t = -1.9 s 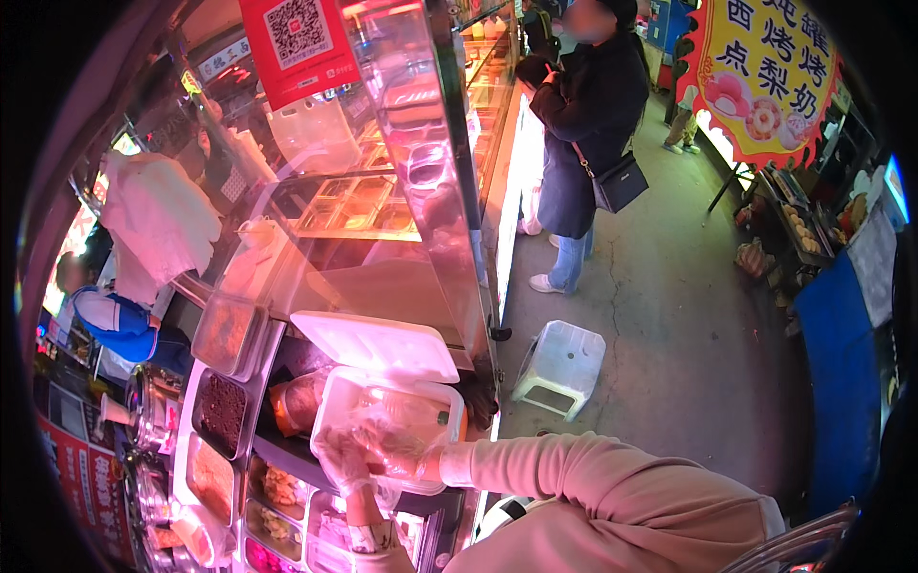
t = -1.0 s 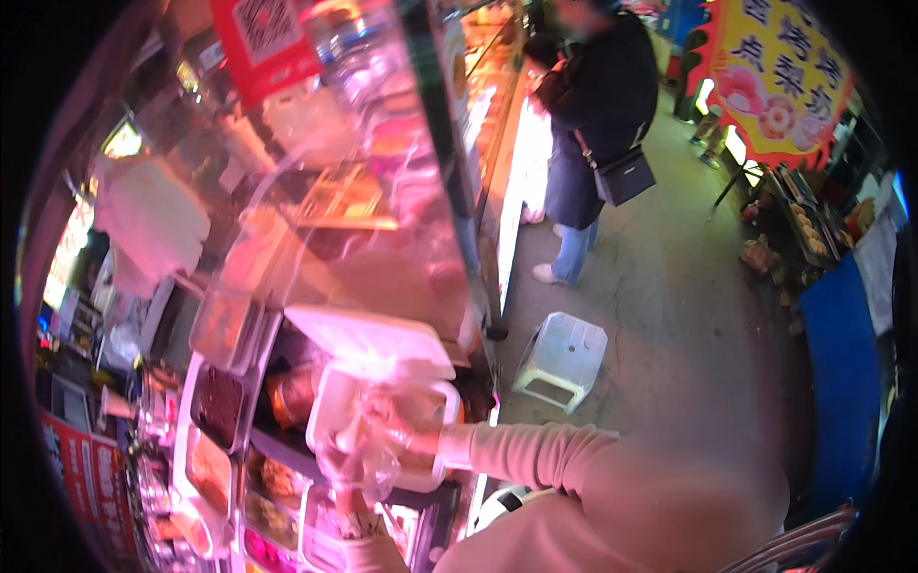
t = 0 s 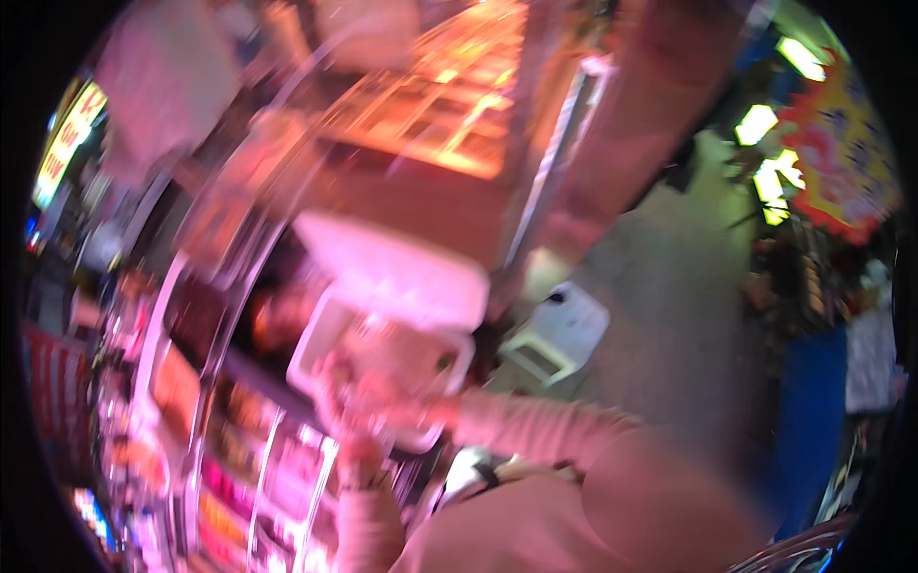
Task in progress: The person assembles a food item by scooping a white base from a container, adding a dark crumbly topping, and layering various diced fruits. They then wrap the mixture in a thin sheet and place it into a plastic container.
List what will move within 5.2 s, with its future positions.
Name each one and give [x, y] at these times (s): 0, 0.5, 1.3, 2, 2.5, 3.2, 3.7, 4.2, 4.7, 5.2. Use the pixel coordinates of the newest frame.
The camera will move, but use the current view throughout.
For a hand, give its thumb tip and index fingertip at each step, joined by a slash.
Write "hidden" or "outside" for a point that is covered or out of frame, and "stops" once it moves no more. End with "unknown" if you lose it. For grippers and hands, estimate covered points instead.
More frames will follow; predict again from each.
white dough ball / wrapper: [342, 373] [333, 373] [355, 363] [370, 365] [364, 353] [350, 359] [368, 347] [354, 337] [438, 343] [477, 361]
clear plastic bag of dough: [390, 375] [387, 367] [390, 367] [374, 355] [380, 343] [383, 356] [397, 346] [370, 365] [369, 368] [376, 356]
left hand: [329, 380]/[327, 356] [316, 365]/[307, 348] [380, 362]/[362, 351] [372, 364]/[368, 347] [405, 361]/[393, 339] [373, 362]/[347, 333] [381, 356]/[368, 334] [392, 361]/[386, 348] [361, 380]/[351, 349] [325, 345]/[279, 312]
right hand: [360, 367]/[359, 367] [382, 346]/[384, 352] [381, 322]/[388, 311] [362, 389]/[378, 342] [348, 377]/[355, 346] [340, 381]/[329, 342] [358, 368]/[346, 335] [330, 358]/[328, 323] [439, 309]/[412, 322] [479, 345]/[466, 301]

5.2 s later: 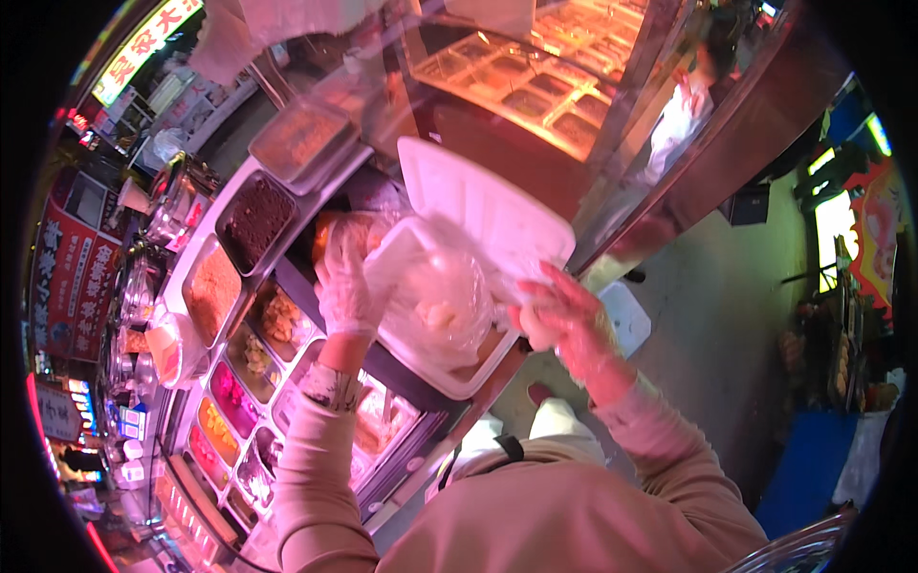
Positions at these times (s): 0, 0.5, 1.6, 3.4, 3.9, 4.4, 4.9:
white dough ball / wrapper: [538, 327] [530, 310] [507, 324] [628, 254] [665, 266] [654, 292] [665, 268]
white cooler box lid: [488, 209] [463, 221] [435, 284] stops
clear plastic bag of dough: [440, 298] [423, 313] hidden hidden hidden hidden hidden
left hand: [383, 280]/[346, 236] [478, 313]/[482, 304] [530, 423]/[507, 324] [626, 244]/[620, 240] [655, 263]/[658, 262] [635, 284]/[645, 282] [655, 261]/[657, 263]
right hand: [545, 310]/[540, 267] [527, 304]/[539, 223] [502, 411]/[513, 375] [651, 165]/[670, 128] [634, 3]/[632, 7] [653, 11]/[650, 9] [654, 14]/[650, 11]

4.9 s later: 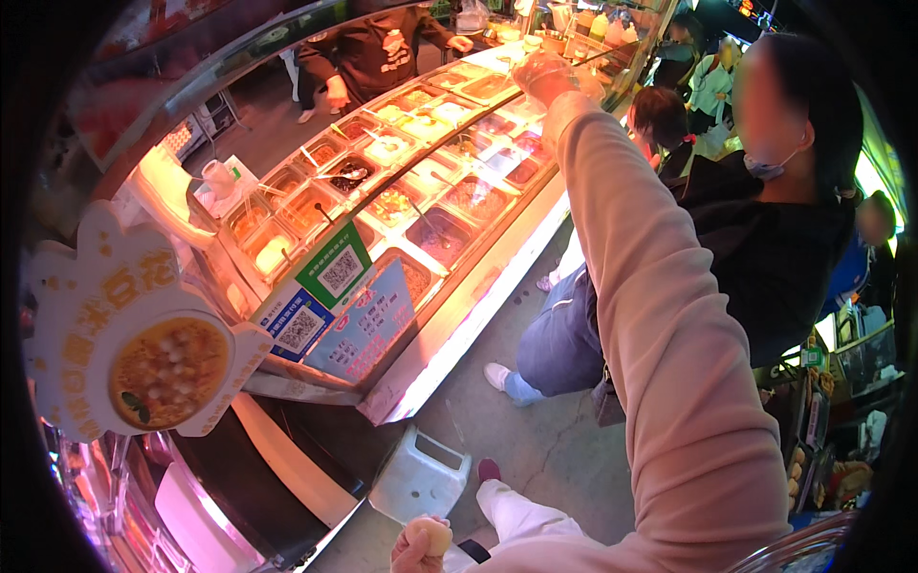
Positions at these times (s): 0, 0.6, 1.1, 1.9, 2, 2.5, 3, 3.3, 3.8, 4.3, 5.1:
white dough ball / wrapper: [430, 537] [424, 539] [413, 543] [369, 553] [360, 561] outside outside outside hidden hidden outside
left hand: [414, 531]/[428, 525] [416, 536]/[419, 526] [402, 553]/[405, 544] [336, 554]/[367, 541] [330, 558]/[365, 548] outside outside outside outside outside outside
right hand: [531, 78]/[528, 73] [485, 91]/[488, 72] [404, 533]/[402, 515] [356, 545]/[358, 538] [360, 550]/[357, 538] outside outside outside outside outside [199, 516]/[201, 510]

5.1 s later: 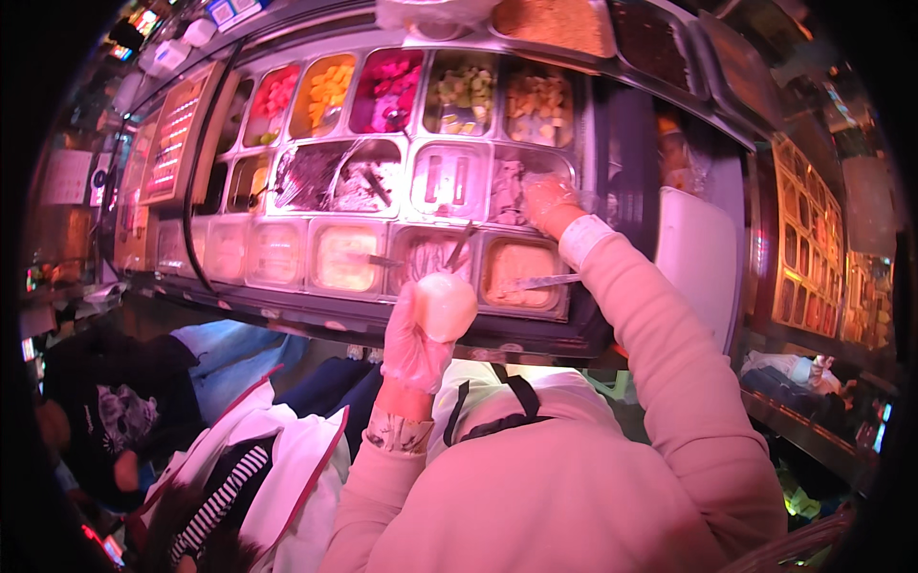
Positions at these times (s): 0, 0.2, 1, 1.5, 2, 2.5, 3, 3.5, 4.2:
white dough ball / wrapper: [445, 305] [409, 306] [381, 305] [446, 265] [515, 199] [504, 212] [439, 207] [424, 223] [483, 202]
metal spatula for pale purple paste: [528, 198] [535, 203] [544, 200] [551, 189] [548, 192] [547, 204] [541, 236] [536, 209] [559, 184]
left hand: [406, 285]/[434, 277] [379, 289]/[397, 280] [338, 291]/[368, 277] [406, 243]/[437, 236] [475, 168]/[513, 171] [456, 181]/[499, 179] [398, 196]/[427, 183] [365, 215]/[415, 198] [427, 183]/[480, 176]
right hand: [532, 203]/[536, 200] [546, 209]/[549, 208] [561, 213]/[559, 209] [570, 192]/[573, 192] [587, 219]/[565, 191] [596, 244]/[569, 208] [582, 265]/[560, 233] [538, 214]/[545, 216] [590, 212]/[573, 188]

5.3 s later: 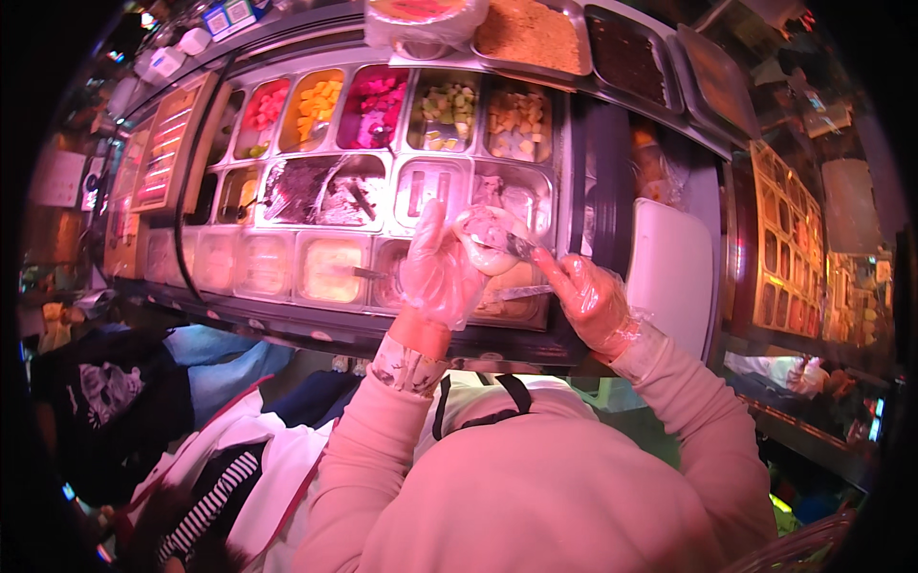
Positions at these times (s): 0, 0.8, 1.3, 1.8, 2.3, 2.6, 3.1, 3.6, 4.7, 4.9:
white dough ball / wrapper: [489, 238] [441, 274] [448, 271] [450, 272] [410, 248] [334, 233] [312, 282] [287, 282] [322, 192] [337, 198]
metal spatula for pale purple paste: [519, 246] [484, 254] [487, 299] [510, 278] [448, 273] [456, 270] [497, 228] stops
metal spatula for dark topping: [361, 201] [361, 201] [361, 201] [361, 201] [361, 201] [361, 201] [361, 201] [334, 193] [369, 186] [364, 208]
left hand: [434, 200]/[490, 202] [390, 247]/[430, 239] [363, 261]/[447, 230] [362, 272]/[438, 232] [320, 246]/[403, 218] [260, 241]/[331, 211] [263, 273]/[307, 256] [248, 281]/[288, 263] [318, 193]/[326, 179] [360, 197]/[344, 181]
right hand: [569, 284]/[541, 251] [550, 279]/[514, 256] [538, 328]/[505, 299] [556, 309]/[531, 283] [478, 309]/[454, 277] [494, 289]/[479, 265] [384, 203]/[387, 192] [351, 194]/[352, 190] [398, 208]/[401, 212] [405, 243]/[386, 213]

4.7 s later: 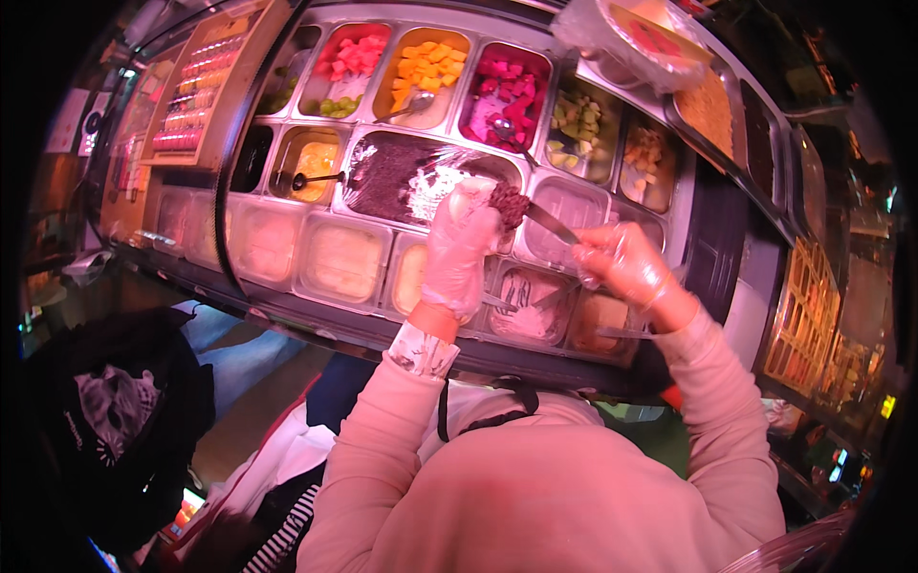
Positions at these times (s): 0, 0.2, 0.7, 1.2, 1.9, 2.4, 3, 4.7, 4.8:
white dough ball / wrapper: [480, 208] [497, 219] [492, 245] [465, 255] [388, 311] [381, 258] [444, 244] [376, 327] [380, 328]
metal spatula for dark topping: [548, 221] [544, 249] [557, 265] [530, 284] [451, 183] [505, 212] [497, 299] [459, 214] [459, 214]
left hand: [482, 211]/[483, 190] [528, 227]/[509, 200] [494, 235]/[497, 222] [486, 244]/[465, 229] [377, 291]/[386, 288] [338, 257]/[368, 228] [479, 255]/[424, 217] [308, 319]/[359, 287] [308, 319]/[363, 288]
right hand: [573, 254]/[568, 255] [573, 294]/[561, 257] [587, 319]/[576, 273] [567, 326]/[549, 281] [458, 196]/[459, 189] [544, 235]/[535, 231] [515, 346]/[498, 326] [569, 306]/[571, 301] [568, 308]/[570, 303]

